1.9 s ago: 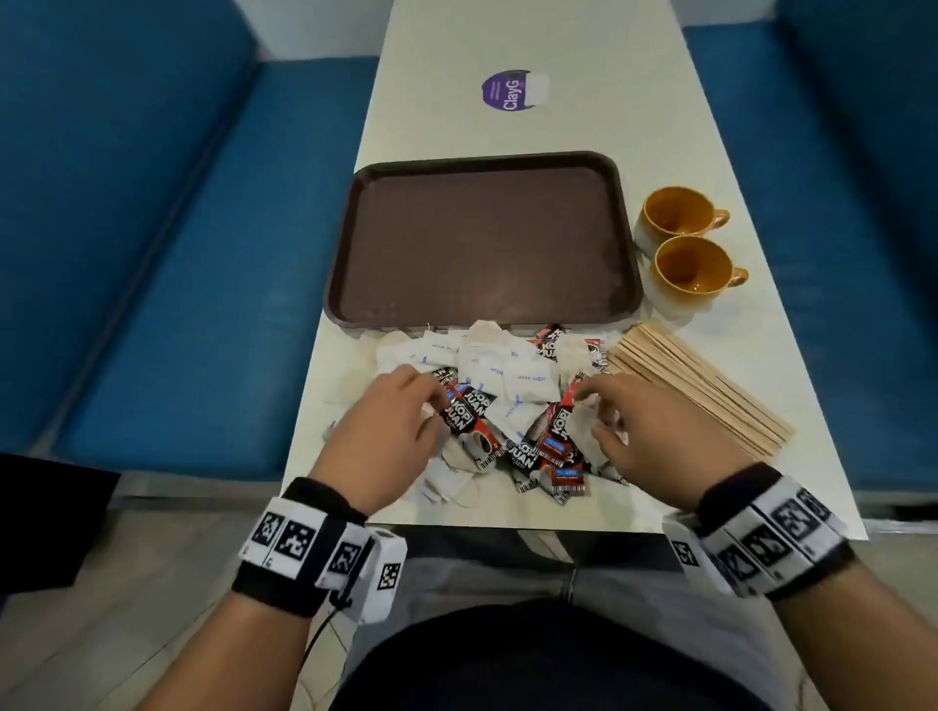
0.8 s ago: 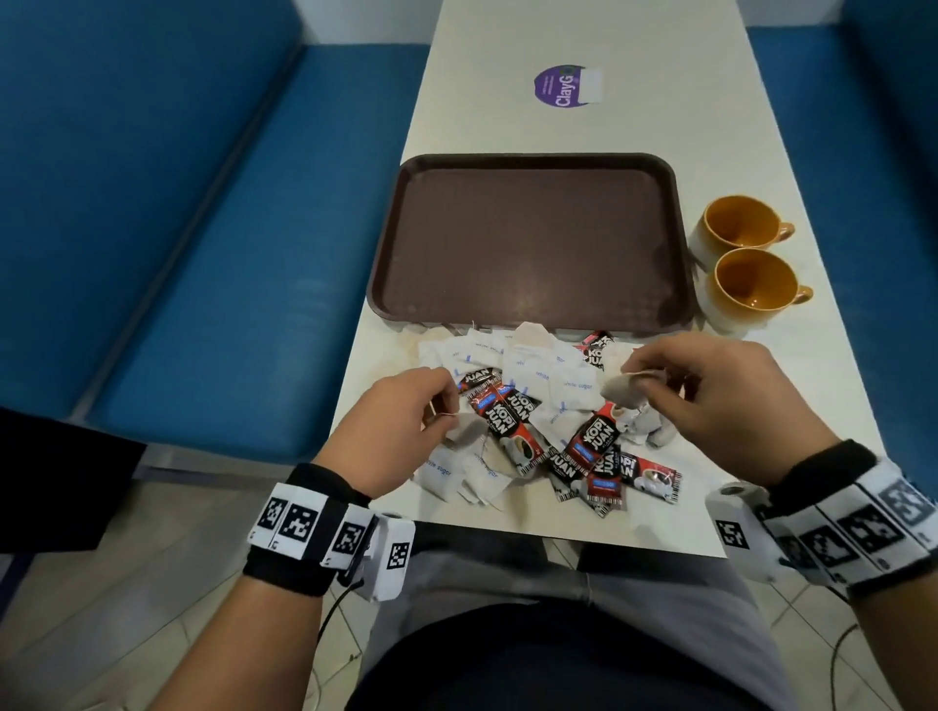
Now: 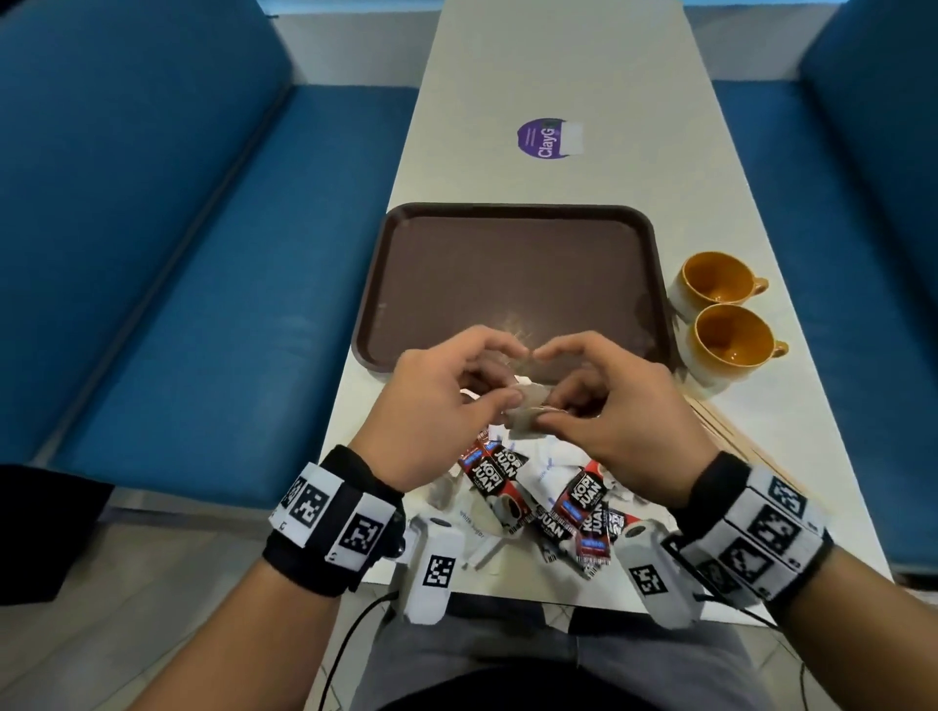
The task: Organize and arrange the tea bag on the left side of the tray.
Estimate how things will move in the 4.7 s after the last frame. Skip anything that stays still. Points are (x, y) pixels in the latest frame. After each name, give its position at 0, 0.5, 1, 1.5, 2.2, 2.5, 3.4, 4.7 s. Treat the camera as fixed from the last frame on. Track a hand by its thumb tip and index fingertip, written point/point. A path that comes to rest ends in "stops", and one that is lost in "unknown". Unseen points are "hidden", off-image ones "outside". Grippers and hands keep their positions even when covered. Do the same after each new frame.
bunch of tea bags: (526, 408) (522, 433) (524, 467) (538, 469) (506, 502) (519, 486) (529, 474) (516, 481)
beige tea bag: hidden (432, 484) (432, 484) (448, 482) (489, 450) hidden hidden hidden
left hand: (515, 397)/(523, 358) (433, 403)/(442, 391) (410, 488)/(392, 446) (455, 496)/(434, 466) (482, 444)/(476, 443) (493, 448)/(500, 454) (411, 428)/(399, 424) (466, 472)/(495, 448)
right hand: (533, 420)/(534, 362) (524, 434)/(536, 430) (525, 462)/(533, 459) (537, 463)/(545, 459) (508, 490)/(514, 484) (516, 479)/(524, 433) (533, 464)/(538, 461) (518, 473)/(525, 437)

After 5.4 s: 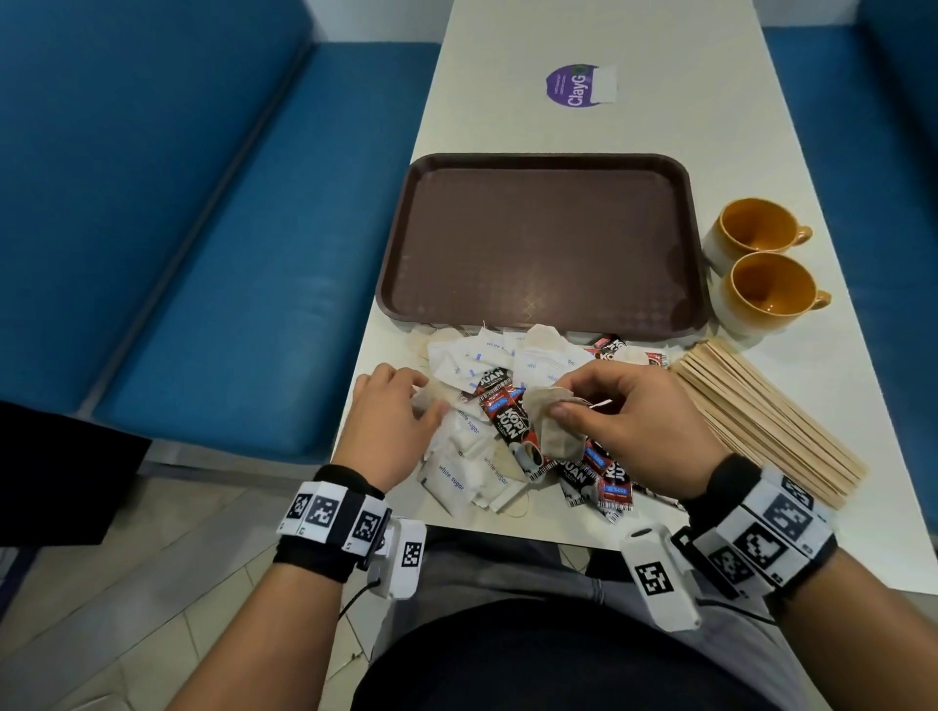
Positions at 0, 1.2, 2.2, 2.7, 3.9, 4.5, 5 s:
bunch of tea bags: (551, 419) (536, 399) (474, 372) (412, 289) (381, 243) (382, 226) (378, 234)
white tea bag: hidden hidden (538, 323) (475, 190) (433, 171) (409, 138) (409, 138)
left hand: (442, 400)/(427, 381) (510, 385)/(530, 381) (477, 371)/(491, 358) (404, 281)/(423, 283) (383, 230)/(397, 236) (398, 240)/(400, 220) (401, 241)/(401, 224)
right hand: (554, 407)/(552, 400) (536, 390)/(541, 379) (549, 321)/(551, 321) (477, 176)/(480, 178) (439, 148)/(439, 149) (413, 130)/(398, 110) (397, 212)/(402, 210)

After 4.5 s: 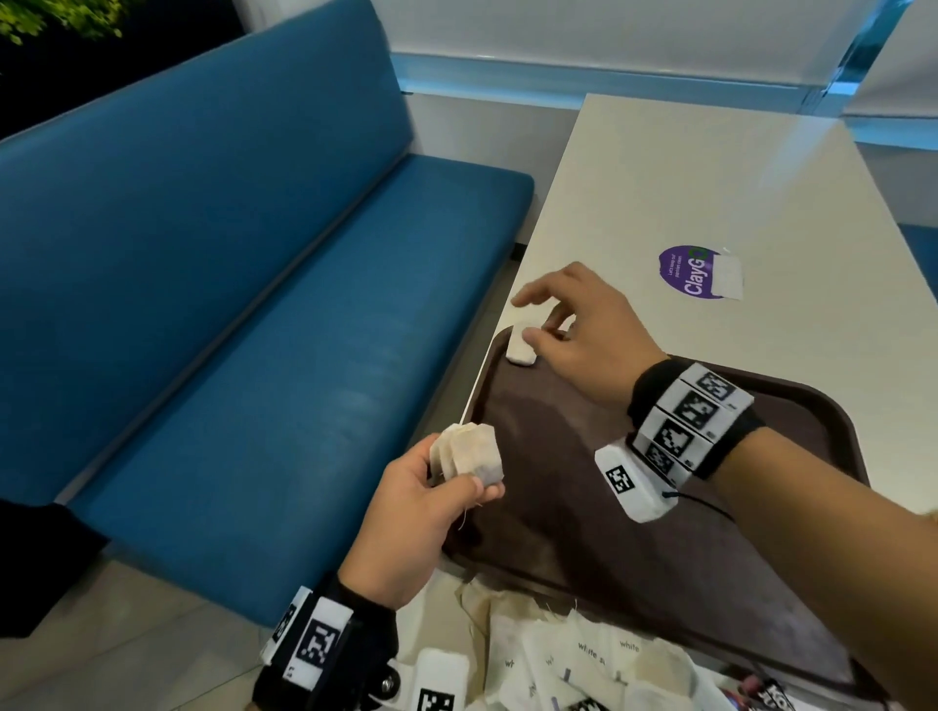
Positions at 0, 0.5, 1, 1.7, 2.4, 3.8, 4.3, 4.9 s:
bunch of tea bags: (469, 454) (459, 455) (449, 456) (450, 453) (455, 440) (430, 449) (433, 448) (466, 447)
white tea bag: hidden (496, 440) (515, 369) (519, 357) hidden (517, 344) stops
left hand: (488, 487)/(491, 444) (489, 476)/(491, 446) (453, 470)/(467, 451) (457, 463)/(463, 441) (464, 483)/(484, 435) (441, 462)/(450, 446) (435, 474)/(451, 447) (479, 463)/(479, 437)
right hand: (527, 329)/(515, 304) (495, 447)/(501, 444) (519, 361)/(521, 367) (525, 351)/(537, 344) (481, 431)/(472, 389) (523, 360)/(525, 358) (532, 354)/(536, 340) (462, 429)/(463, 410)

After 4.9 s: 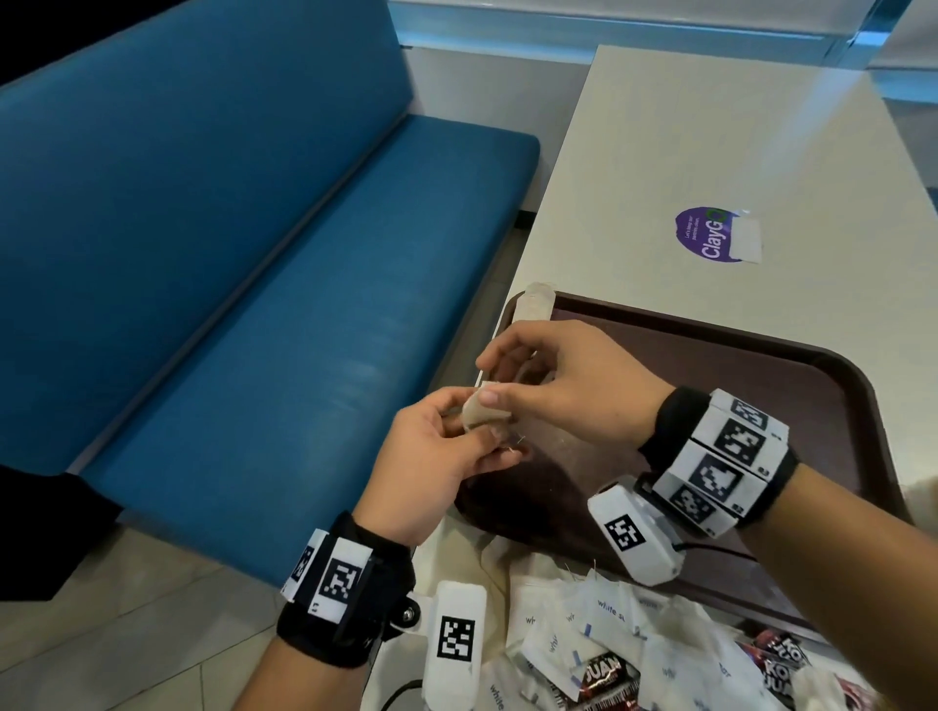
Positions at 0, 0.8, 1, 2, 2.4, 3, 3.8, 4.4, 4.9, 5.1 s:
bunch of tea bags: (485, 412) (485, 399) (475, 408) (518, 362) stops
left hand: (498, 428)/(498, 402) (479, 405)/(480, 402) (482, 403)/(467, 413) (506, 367)/(503, 367) (510, 380)/(511, 356) (524, 446)/(520, 399) (540, 447)/(535, 380) outside (687, 651)/(695, 654) (685, 604)/(681, 591)
right hand: (483, 393)/(483, 374) (538, 354)/(530, 348) (529, 344)/(528, 337) (543, 346)/(544, 333) (547, 353)/(548, 336) (556, 348)/(551, 337) (602, 368)/(598, 355) outside outside/(843, 688) outside/(820, 682)

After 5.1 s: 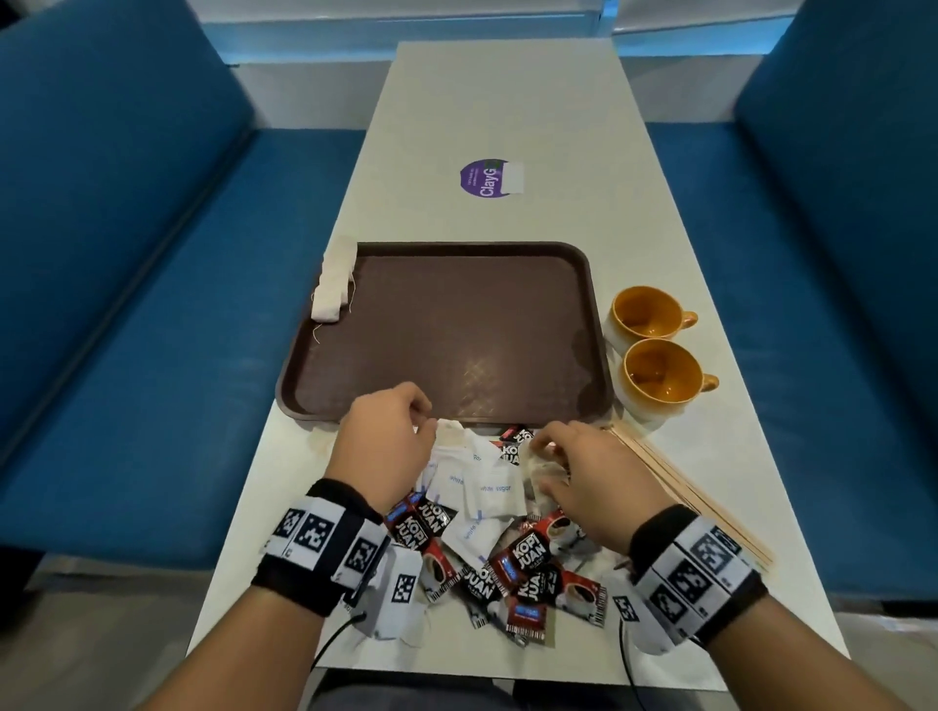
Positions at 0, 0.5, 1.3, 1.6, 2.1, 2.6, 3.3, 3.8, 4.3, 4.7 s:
bunch of beige tea bags: (448, 434) (444, 414) (526, 455) (506, 465) (516, 491) (534, 504) (532, 523) (562, 526) (556, 511) (552, 524)
beige tea bag: hidden hidden hidden hidden (610, 562) (610, 562) (612, 562) (604, 509) hidden hidden
left hand: (430, 414)/(428, 408) (444, 408)/(448, 409) (533, 463)/(530, 456) (507, 472)/(499, 407) (516, 490)/(524, 485) (538, 493)/(550, 484) (534, 515)/(545, 510) (566, 520)/(574, 504) (558, 502)/(559, 490) (556, 513)/(554, 505)
right hand: (539, 473)/(528, 441) (540, 454)/(519, 414) (536, 448)/(540, 427) (574, 485)/(565, 469) (573, 474)/(573, 473) (604, 497)/(597, 492) (618, 578)/(607, 526) (591, 537)/(609, 500) (798, 700)/(811, 669) (687, 648)/(741, 503)

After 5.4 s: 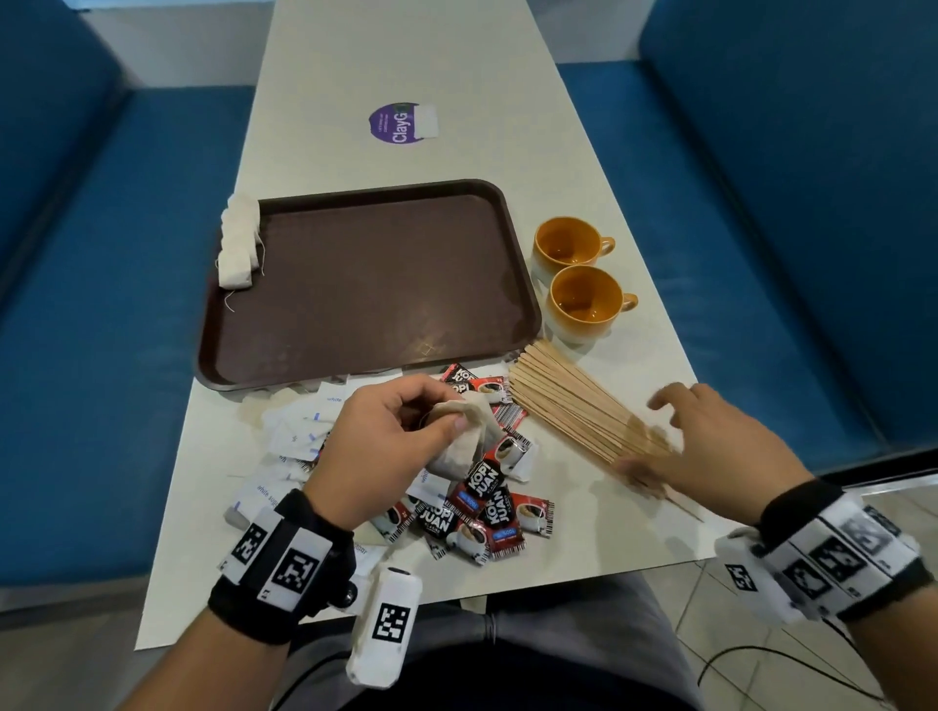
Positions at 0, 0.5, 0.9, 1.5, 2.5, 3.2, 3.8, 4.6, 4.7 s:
bunch of beige tea bags: (462, 435) (461, 439) (412, 433) (253, 427) (379, 547) (398, 475) (336, 504) (271, 502) (267, 500)
beige tea bag: hidden hidden hidden hidden hidden (436, 421) (356, 444) hidden hidden
left hand: (465, 422)/(465, 410) (465, 425)/(465, 414) (411, 421)/(413, 411) (255, 419)/(252, 373) (394, 521)/(407, 524) (394, 462)/(394, 443) (334, 496)/(336, 468) (277, 483)/(273, 473) (270, 484)/(266, 473)
right hand: (611, 462)/(645, 406) (634, 490)/(664, 493) (588, 512)/(610, 522) (486, 505)/(455, 470) (450, 477)/(468, 469) (441, 463)/(448, 423) (377, 476)/(387, 454) (439, 499)/(415, 476) (436, 493)/(421, 478)

